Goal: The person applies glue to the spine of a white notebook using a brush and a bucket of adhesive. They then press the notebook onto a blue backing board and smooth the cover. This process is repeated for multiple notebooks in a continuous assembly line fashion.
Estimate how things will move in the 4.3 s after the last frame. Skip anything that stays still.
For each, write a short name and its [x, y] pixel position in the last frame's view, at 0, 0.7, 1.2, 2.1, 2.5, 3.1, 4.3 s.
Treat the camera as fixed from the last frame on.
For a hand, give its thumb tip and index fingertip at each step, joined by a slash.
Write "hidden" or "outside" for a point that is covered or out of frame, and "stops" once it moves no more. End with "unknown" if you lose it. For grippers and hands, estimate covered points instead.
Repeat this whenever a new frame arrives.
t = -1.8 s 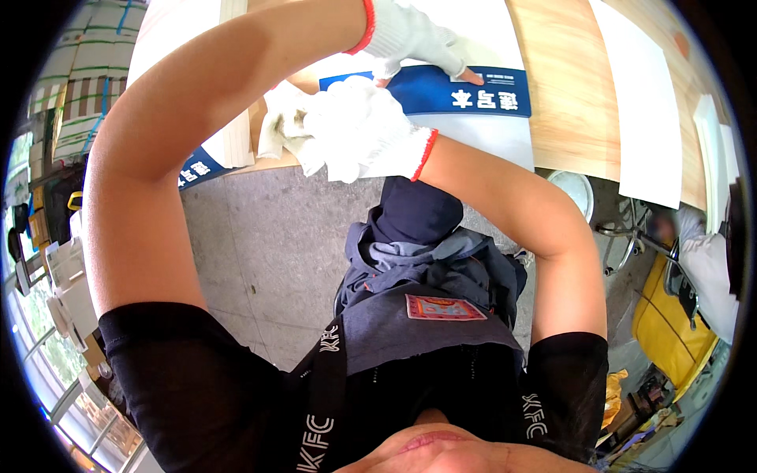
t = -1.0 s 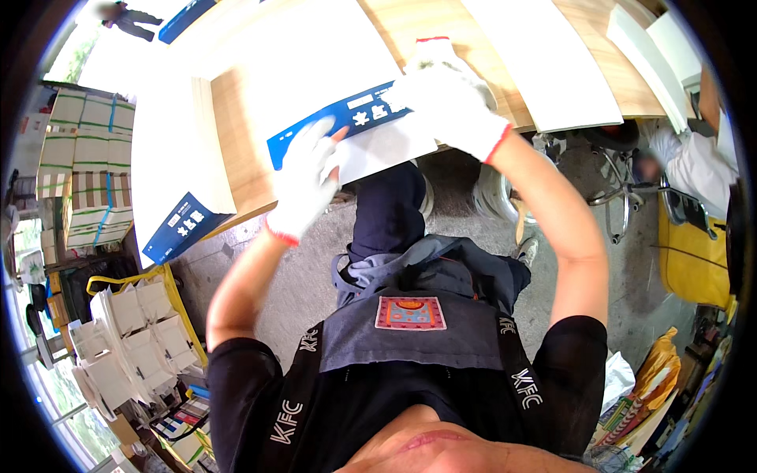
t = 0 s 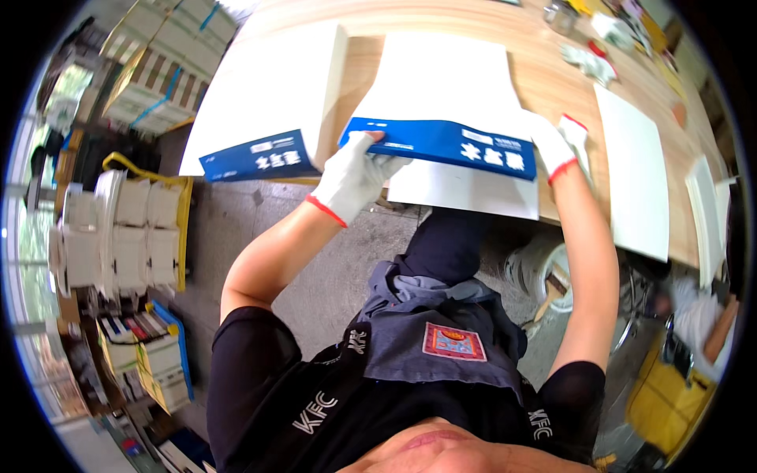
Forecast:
white sketchbook with blue spine strip: [440, 101] [270, 112] [271, 103] [262, 102] [267, 96] stops
left hand: [375, 134]/[375, 132] [212, 163]/[204, 164] [213, 160]/[209, 160] [207, 158]/[206, 160] [201, 163]/[208, 161] [388, 120]/[382, 66] [607, 151]/[604, 150]
right hand: [508, 103]/[491, 104] [310, 95]/[333, 95] [310, 95]/[334, 93] [332, 183]/[318, 179] [517, 168]/[519, 150] [557, 150]/[570, 141] [618, 238]/[627, 226]

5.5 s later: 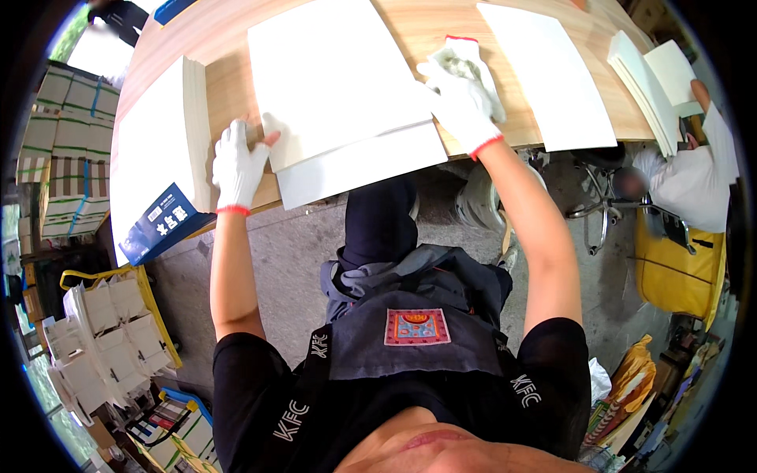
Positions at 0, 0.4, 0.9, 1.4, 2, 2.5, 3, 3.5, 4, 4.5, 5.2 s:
loose white work glove with red cuff: [468, 69] [468, 69] [468, 69] [468, 69] [468, 69] [468, 69] [468, 69] [468, 69] [468, 69] [468, 69] [445, 88]
blue printed spine strip with white back: [361, 163] [354, 169] [355, 169] [354, 168] [354, 168] [354, 167] [361, 161] [357, 150] [350, 123] stops
left hand: [277, 141]/[249, 124] [299, 183]/[267, 145] [297, 183]/[267, 145] [300, 183]/[269, 146] [297, 184]/[267, 146] [295, 184]/[264, 145] [313, 194]/[307, 151] [307, 172]/[314, 148] [302, 134]/[291, 128] [299, 139]/[306, 102] [301, 135]/[370, 112]
right hand: [417, 89]/[424, 73] [425, 140]/[434, 97] [424, 138]/[430, 95] [428, 138]/[432, 95] [422, 139]/[430, 97] [423, 139]/[430, 97] [422, 139]/[430, 96] [399, 109]/[397, 100] [375, 102]/[392, 88] [374, 104]/[385, 88] [454, 114]/[449, 106]

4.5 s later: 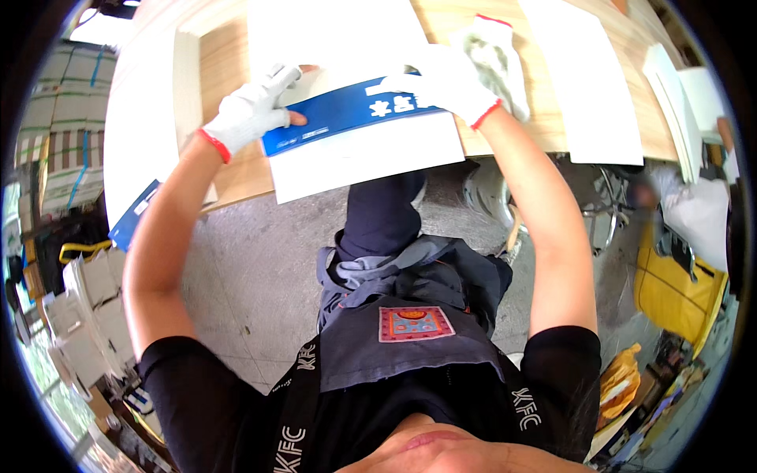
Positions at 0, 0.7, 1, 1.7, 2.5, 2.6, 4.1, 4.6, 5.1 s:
loose white work glove with red cuff: [494, 61] [472, 77] [421, 93] [297, 134] [492, 68] [501, 70] [521, 72] stops
white sketchbook paper block: [339, 50] [341, 39] [348, 56] [358, 57] [345, 48] [353, 38] [333, 38] [236, 78] [156, 142]
blue printed spine strip with white back: [352, 111] [354, 109] [327, 117] [378, 109] [355, 114] [362, 108] [340, 93] [234, 183] [156, 209]
left hand: [301, 119]/[310, 78] [302, 116]/[383, 94] [311, 108]/[382, 92] [326, 89]/[385, 88] [303, 112]/[378, 97] [316, 105]/[380, 89] [259, 102]/[267, 100] [163, 201]/[172, 186] [124, 216]/[123, 211]
right hand: [388, 85]/[401, 68] [479, 107]/[474, 97] [364, 121]/[362, 111] [306, 157]/[271, 138] [495, 85]/[490, 75] [489, 78]/[486, 68] [437, 23]/[441, 34] [367, 31]/[357, 10] [181, 105]/[206, 89]

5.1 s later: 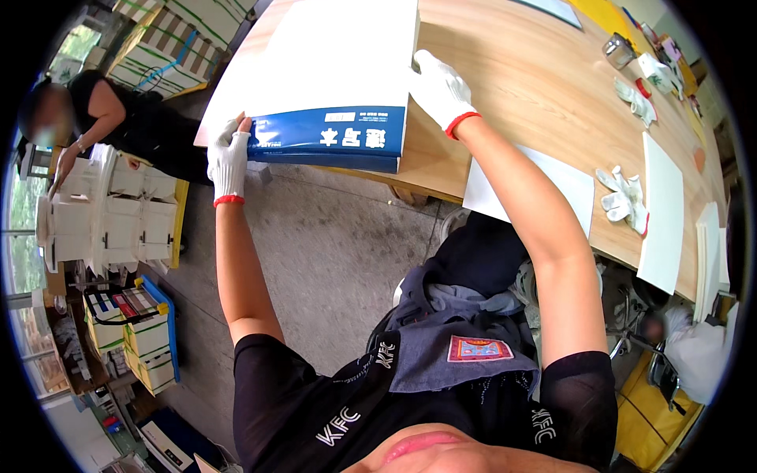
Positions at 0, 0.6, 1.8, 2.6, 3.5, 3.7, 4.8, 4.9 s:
white sketchbook paper block: [337, 77] [330, 59] stops
white sketchbook paper block: [662, 210] [662, 210] [658, 214] [536, 107] [527, 124] stops
blue printed spine strip with white back: [550, 187] [550, 187] [550, 187] [550, 187] [508, 205] stops
left hand: [246, 119]/[239, 115] [235, 122]/[218, 99] [644, 193]/[639, 200] [460, 102]/[444, 83] [453, 181]/[446, 140] [454, 182]/[446, 140] [457, 180]/[452, 120] [458, 181]/[453, 127]
right hand: [395, 65]/[412, 69] [394, 77]/[407, 72] [655, 293]/[643, 282] [591, 168]/[587, 178] [561, 210]/[584, 183] [562, 211]/[585, 184] stops

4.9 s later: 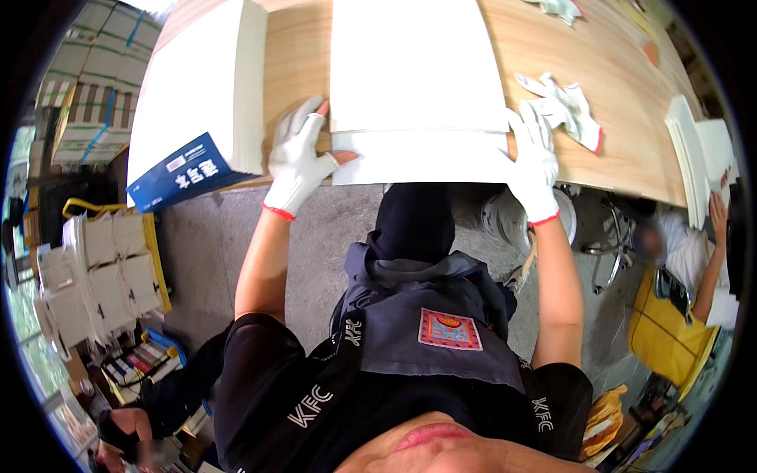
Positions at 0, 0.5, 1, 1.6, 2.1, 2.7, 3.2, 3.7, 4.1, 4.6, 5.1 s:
loose white work glove with red cuff: [567, 110] [567, 110] [567, 110] [567, 110] [567, 110] [567, 110] [567, 110] [567, 110] [567, 110] [567, 110] [470, 129]
white sketchbook paper block: [414, 61] [415, 63] [423, 61] [416, 65] [417, 64] [421, 62] [421, 61] [420, 48] [419, 57] [426, 33] [419, 31]
blue printed spine strip with white back: [419, 157] [419, 157] [414, 155] [415, 157] [417, 156] [421, 153] [431, 146] [419, 105] [415, 109] [408, 114] [403, 114]
left hand: [352, 154]/[326, 103] [352, 155]/[328, 115] [345, 155]/[328, 105] [346, 155]/[326, 117] [345, 155]/[325, 118] [362, 173]/[362, 115] [363, 163]/[383, 131] [371, 104]/[357, 92] [363, 107]/[355, 92] [367, 113]/[445, 113] [380, 106]/[439, 109]
right hand: [490, 143]/[513, 110] [490, 145]/[509, 112] [488, 146]/[506, 112] [490, 143]/[507, 111] [491, 143]/[506, 110] [488, 143]/[507, 110] [496, 129]/[498, 105] [457, 101]/[471, 81] [459, 101]/[470, 85] [487, 98]/[495, 83] [491, 134]/[489, 128]

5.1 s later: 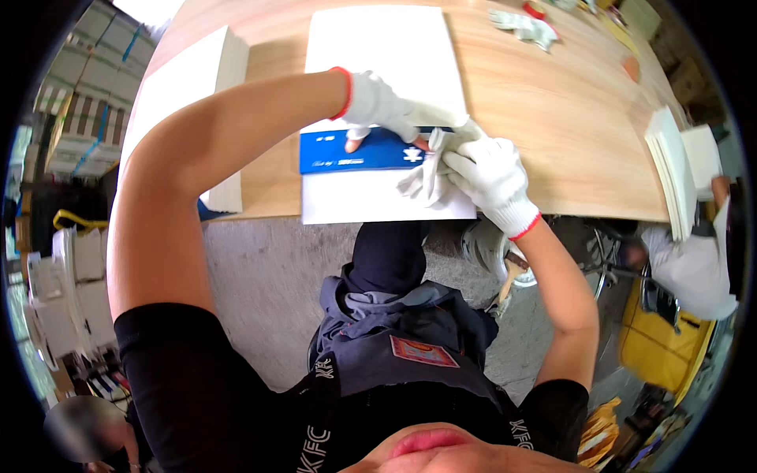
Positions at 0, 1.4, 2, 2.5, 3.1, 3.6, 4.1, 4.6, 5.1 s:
loose white work glove with red cuff: [438, 166] [511, 126] [551, 137] stops
white sketchbook paper block: [388, 69] [386, 85] [389, 84] [387, 81] [374, 75] [312, 96] [179, 131] [179, 133] [172, 142]
blue printed spine strip with white back: [373, 151] [383, 143] [383, 138] [381, 131] [361, 115] [313, 189] [192, 188] [191, 188] [176, 200]
left hand: [352, 144]/[410, 145] [394, 186]/[424, 157] [344, 140]/[336, 134] [341, 128]/[335, 126] [314, 121]/[311, 120] [251, 195]/[255, 190] [131, 215]/[131, 207] [132, 209]/[133, 201] [125, 231]/[130, 219]
right hand: [459, 170]/[457, 163] [491, 144]/[486, 121] [461, 153]/[453, 131] [475, 154]/[472, 133] [479, 72]/[472, 81] [420, 85]/[406, 66] [212, 109]/[234, 98] [215, 114]/[241, 106] [489, 143]/[499, 110]

